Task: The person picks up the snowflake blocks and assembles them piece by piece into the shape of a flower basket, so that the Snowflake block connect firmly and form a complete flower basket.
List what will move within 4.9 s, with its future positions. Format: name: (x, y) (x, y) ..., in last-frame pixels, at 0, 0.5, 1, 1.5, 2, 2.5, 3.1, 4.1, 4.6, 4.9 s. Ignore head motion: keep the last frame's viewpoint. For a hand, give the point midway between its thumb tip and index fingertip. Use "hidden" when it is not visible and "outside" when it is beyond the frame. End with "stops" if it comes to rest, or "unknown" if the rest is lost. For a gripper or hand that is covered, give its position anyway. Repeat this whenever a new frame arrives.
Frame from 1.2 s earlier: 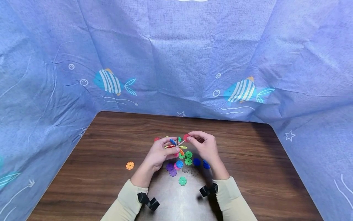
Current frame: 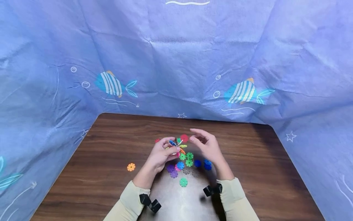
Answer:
multicolored spoked snowflake block assembly: (177, 146) (175, 146) (175, 146) (177, 145) (179, 146) (181, 147) (180, 148) (168, 143) stops
red snowflake block: (184, 139) (177, 135) (176, 135) (176, 134) (178, 135) (180, 137) (178, 138) (158, 135) stops
light green snowflake block: (190, 156) (188, 155) (189, 156) (191, 150) (189, 137) (187, 138) (186, 140) (165, 130) stops
left hand: (178, 144) (173, 142) (175, 141) (175, 143) (178, 143) (179, 145) (180, 148) (166, 140) stops
right hand: (191, 136) (188, 157) (188, 158) (191, 151) (191, 137) (188, 138) (187, 141) (179, 140) (177, 142) (179, 139)

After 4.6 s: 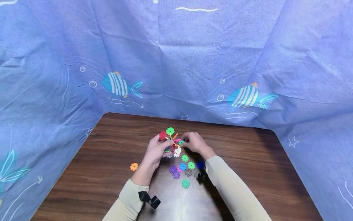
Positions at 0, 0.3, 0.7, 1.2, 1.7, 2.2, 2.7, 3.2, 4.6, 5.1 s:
multicolored spoked snowflake block assembly: (172, 143) (172, 143) (176, 145) (179, 148) (179, 149) (182, 150) (174, 144) (168, 140) (173, 143) (178, 148)
red snowflake block: (163, 135) (163, 136) (167, 138) (171, 140) (172, 142) (173, 145) (163, 142) (156, 139) (161, 142) (168, 146)
light green snowflake block: (170, 131) (171, 131) (175, 134) (179, 137) (179, 139) (179, 140) (167, 135) (159, 133) (165, 135) (172, 139)
dark green snowflake block: (181, 142) (183, 139) (191, 133) (187, 137) (185, 139) (187, 139) (175, 131) (166, 128) (172, 132) (180, 137)
white snowflake block: (178, 150) (178, 150) (178, 150) (178, 150) (178, 150) (178, 150) (178, 150) (177, 152) (189, 137) (189, 138)
left hand: (172, 139) (172, 140) (177, 143) (180, 146) (180, 147) (184, 150) (175, 143) (169, 137) (173, 140) (178, 146)
right hand: (180, 143) (183, 140) (193, 133) (190, 138) (187, 141) (190, 140) (187, 137) (175, 149) (191, 138) (191, 138)

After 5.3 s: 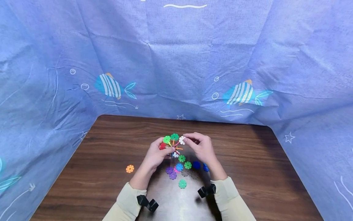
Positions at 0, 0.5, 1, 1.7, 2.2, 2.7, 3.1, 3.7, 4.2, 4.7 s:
multicolored spoked snowflake block assembly: (173, 149) (173, 149) (176, 148) (168, 144) (165, 142) (165, 142) (168, 143) (172, 145) stops
red snowflake block: (162, 146) (162, 146) (161, 148) (159, 151) (158, 151) (159, 151) (161, 152) (166, 154) stops
light green snowflake block: (167, 139) (167, 140) (168, 141) (157, 141) (154, 141) (155, 141) (157, 142) (161, 144) (162, 145) (164, 145)
dark green snowflake block: (174, 137) (175, 137) (176, 137) (162, 134) (158, 134) (159, 133) (160, 135) (165, 137) (167, 137) (169, 138)
white snowflake block: (182, 140) (180, 141) (182, 140) (169, 133) (164, 131) (165, 131) (168, 132) (172, 135) (174, 135) (176, 137)
yellow snowflake block: (173, 148) (173, 148) (173, 148) (173, 148) (172, 147) (173, 149) (180, 136) (183, 137) (183, 138) (181, 139)
left hand: (173, 147) (173, 146) (175, 146) (166, 142) (163, 141) (164, 140) (166, 142) (171, 144) stops
right hand: (183, 139) (181, 141) (183, 139) (180, 139) (172, 147) (174, 147) (182, 135) (186, 137) (184, 137) (183, 138)

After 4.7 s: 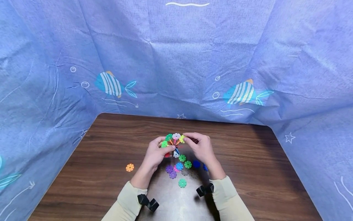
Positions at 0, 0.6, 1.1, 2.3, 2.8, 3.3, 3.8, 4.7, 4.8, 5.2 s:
red snowflake block: (167, 155) (171, 157) (174, 158) (172, 152) (172, 153) (176, 156) (176, 157) (173, 158) stops
light green snowflake block: (164, 144) (166, 145) (168, 155) (165, 152) (165, 153) (168, 155) (169, 157) (167, 157) stops
dark green snowflake block: (169, 138) (170, 140) (166, 145) (158, 143) (157, 143) (162, 146) stops
white snowflake block: (176, 136) (177, 138) (171, 140) (160, 138) (160, 138) (165, 140) stops
yellow snowflake block: (182, 139) (184, 139) (179, 138) (166, 132) (166, 132) (171, 135) (173, 136) stops
white snowflake block: (176, 154) hidden hidden (176, 154) (185, 135) (183, 136) (181, 138) (180, 141) stops
right hand: (183, 138) (183, 139) (182, 140) (176, 157) (185, 137) (185, 135) (183, 138) (181, 141) stops

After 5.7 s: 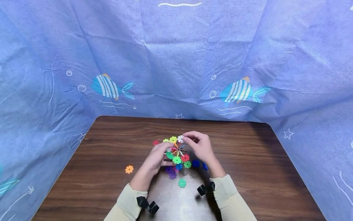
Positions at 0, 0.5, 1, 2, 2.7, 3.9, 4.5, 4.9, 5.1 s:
multicolored spoked snowflake block assembly: (178, 149) (177, 152) (157, 138) (159, 139) (170, 145) (170, 148) stops
red snowflake block: (185, 158) (185, 160) (167, 140) (168, 143) (178, 152) (177, 156) stops
light green snowflake block: (177, 160) (177, 163) (162, 147) (162, 149) (170, 156) (169, 158) stops
dark green snowflake block: (170, 156) (170, 161) (153, 147) (155, 148) (164, 155) (164, 157) stops
white snowflake block: (165, 145) (167, 149) (145, 139) (148, 140) (158, 145) (159, 146) stops
yellow snowflake block: (173, 140) (170, 146) (147, 134) (150, 134) (161, 140) (162, 141) stops
white snowflake block: (181, 139) (177, 142) (152, 128) (156, 129) (168, 135) (171, 137) stops
yellow snowflake block: hidden hidden hidden (168, 138) (182, 135) (177, 140) stops
left hand: (176, 147) (176, 152) (157, 136) (159, 137) (170, 146) stops
right hand: (183, 138) (180, 141) (169, 141) (171, 138) (184, 135) (179, 141) stops

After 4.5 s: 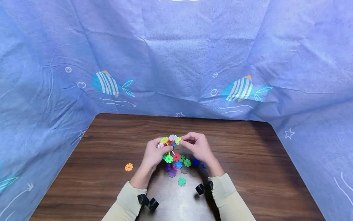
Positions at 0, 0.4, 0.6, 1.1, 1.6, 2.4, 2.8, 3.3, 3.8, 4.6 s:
multicolored spoked snowflake block assembly: (171, 148) (172, 146) (172, 148) (177, 150) (173, 147) (156, 136) (156, 136) (159, 138) (170, 144) (172, 147)
red snowflake block: (176, 157) (178, 154) (177, 156) (187, 154) (183, 146) (166, 131) (166, 131) (169, 134) (180, 143) (182, 148)
light green snowflake block: (169, 158) (170, 156) (169, 158) (182, 160) (181, 154) (165, 139) (165, 139) (168, 141) (178, 151) (179, 155)
dark green snowflake block: (164, 157) (165, 155) (165, 156) (173, 159) (174, 157) (160, 145) (160, 145) (162, 148) (171, 155) (171, 157)
white snowflake block: (160, 145) (160, 144) (161, 145) (168, 154) (166, 156) (152, 145) (152, 145) (155, 148) (164, 154) (165, 155)
yellow snowflake block: (164, 141) (164, 138) (165, 140) (163, 143) (162, 146) (145, 137) (145, 138) (148, 139) (159, 144) (161, 145)
white snowflake block: (173, 138) (172, 135) (173, 137) (174, 139) (165, 140) (146, 132) (146, 132) (149, 133) (162, 138) (166, 138)
yellow snowflake block: (178, 141) (180, 138) (178, 139) (181, 139) (173, 137) (152, 126) (152, 126) (156, 128) (170, 134) (174, 135)
left hand: (172, 146) (172, 143) (172, 144) (175, 145) (173, 147) (155, 135) (155, 135) (159, 138) (171, 145) (172, 147)
right hand: (180, 142) (181, 140) (180, 141) (183, 139) (182, 137) (165, 146) (166, 147) (171, 139) (185, 135) (181, 138)

